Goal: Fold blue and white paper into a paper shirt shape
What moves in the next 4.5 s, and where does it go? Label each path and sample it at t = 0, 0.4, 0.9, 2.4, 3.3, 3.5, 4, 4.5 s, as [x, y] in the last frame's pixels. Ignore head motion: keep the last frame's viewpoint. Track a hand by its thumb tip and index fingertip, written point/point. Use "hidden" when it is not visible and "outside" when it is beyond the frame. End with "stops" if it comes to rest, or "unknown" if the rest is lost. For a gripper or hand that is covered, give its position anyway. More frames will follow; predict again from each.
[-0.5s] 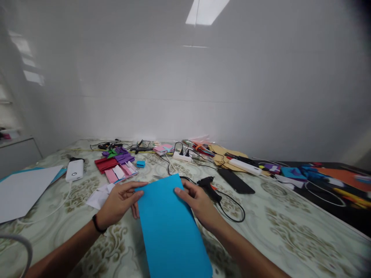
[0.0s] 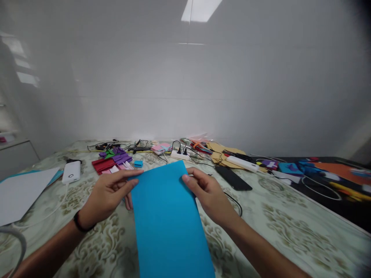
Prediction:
large blue paper sheet: [169, 221] [167, 224] [167, 258] [160, 219] stops
left hand: [139, 181]/[145, 173] [138, 185]/[142, 176] [142, 204]/[149, 193] [119, 171]/[118, 173] unknown
right hand: [181, 175]/[179, 183] [177, 173]/[177, 181] [172, 195]/[180, 206] [224, 245]/[227, 255] unknown

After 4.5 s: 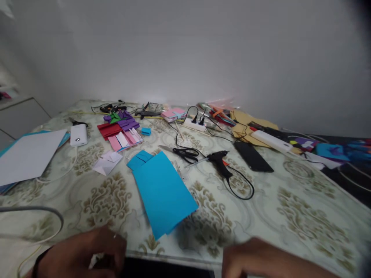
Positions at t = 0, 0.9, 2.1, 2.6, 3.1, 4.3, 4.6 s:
large blue paper sheet: [163, 192] [170, 190] [177, 191] [178, 201] [178, 201] [180, 210] [181, 211]
left hand: outside [149, 172]/[151, 156] [153, 174]/[146, 175] [148, 175]/[150, 164] [149, 175]/[152, 165] [148, 175]/[155, 168] [148, 175]/[155, 168]

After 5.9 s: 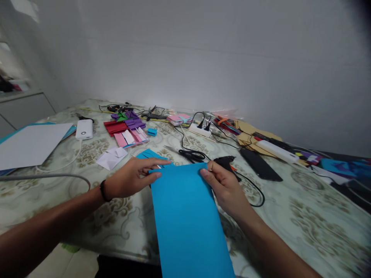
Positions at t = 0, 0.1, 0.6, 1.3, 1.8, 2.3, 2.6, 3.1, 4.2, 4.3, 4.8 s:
large blue paper sheet: [188, 220] [186, 220] [191, 221] [187, 220] [187, 221] [186, 208] [187, 209] [178, 195] [174, 196] [173, 196] [177, 189]
left hand: [160, 173]/[169, 164] [160, 174]/[170, 168] [164, 182]/[167, 173] [161, 176]/[167, 166] [160, 172]/[167, 168] [159, 166]/[163, 151] [165, 183]/[153, 193] [163, 168]/[146, 179] [156, 159]/[145, 179] [156, 158]/[145, 178] [162, 175]/[161, 166]
right hand: [200, 168]/[209, 181] [197, 169]/[206, 182] [204, 164]/[207, 179] [204, 165]/[211, 182] [203, 165]/[209, 181] [196, 168]/[195, 179] [199, 167]/[198, 178] [199, 168]/[199, 181] [198, 172]/[201, 190] [198, 173]/[202, 191] [201, 169]/[208, 188]

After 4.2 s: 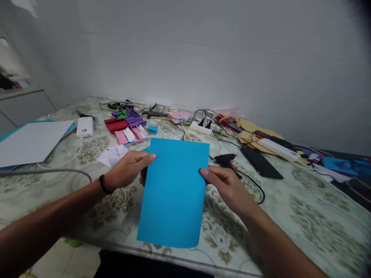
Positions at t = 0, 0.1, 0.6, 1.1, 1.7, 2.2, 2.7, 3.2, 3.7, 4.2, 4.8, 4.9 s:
large blue paper sheet: [174, 192] [174, 192] [178, 185] [177, 184] [176, 179] [176, 178] [176, 174] [176, 173] [176, 171] [178, 169] [177, 178] [176, 182]
left hand: [157, 156]/[146, 176] [157, 155]/[146, 175] [163, 172]/[162, 163] [163, 172]/[165, 162] [163, 168]/[165, 153] [165, 175]/[166, 151] [165, 170]/[165, 149] [164, 172]/[165, 149] [164, 172]/[164, 149] [163, 173]/[166, 149] [157, 154]/[157, 142] [155, 152]/[152, 135]

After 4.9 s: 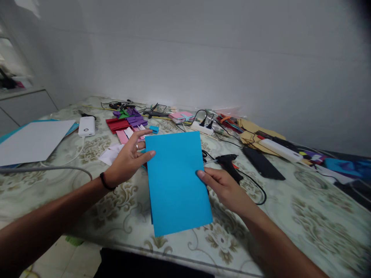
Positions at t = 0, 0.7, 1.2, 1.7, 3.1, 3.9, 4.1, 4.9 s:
large blue paper sheet: [177, 181] [175, 192] [178, 201] [181, 209] [188, 219] [185, 208] [183, 195] [178, 170]
left hand: [157, 152]/[154, 134] [157, 153]/[159, 144] [159, 159]/[164, 151] [162, 164]/[167, 149] [163, 178]/[170, 180] [165, 181]/[177, 159] [162, 173]/[171, 151] [160, 175]/[168, 145]
right hand: [197, 172]/[199, 187] [196, 169]/[193, 175] [195, 171]/[201, 184] [196, 169]/[205, 184] [200, 167]/[201, 177] [204, 161]/[202, 175] [196, 168]/[193, 181] [197, 167]/[195, 180]

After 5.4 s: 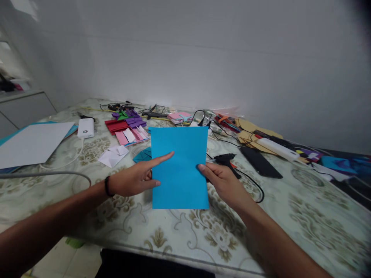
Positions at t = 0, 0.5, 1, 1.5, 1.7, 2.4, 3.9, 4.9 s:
large blue paper sheet: [179, 168] [179, 164] [177, 161] [174, 158] [173, 158] [171, 155] [170, 155] [172, 152]
left hand: [162, 183]/[172, 152] [161, 175]/[169, 148] [158, 169]/[167, 147] [156, 165]/[165, 143] [155, 164]/[164, 143] [153, 162]/[161, 142] [157, 168]/[166, 150] [159, 158]/[147, 125]
right hand: [196, 165]/[195, 177] [196, 166]/[196, 176] [194, 168]/[195, 177] [193, 172]/[195, 184] [191, 175]/[194, 187] [190, 179]/[190, 184] [189, 176]/[188, 181] [191, 174]/[188, 177]

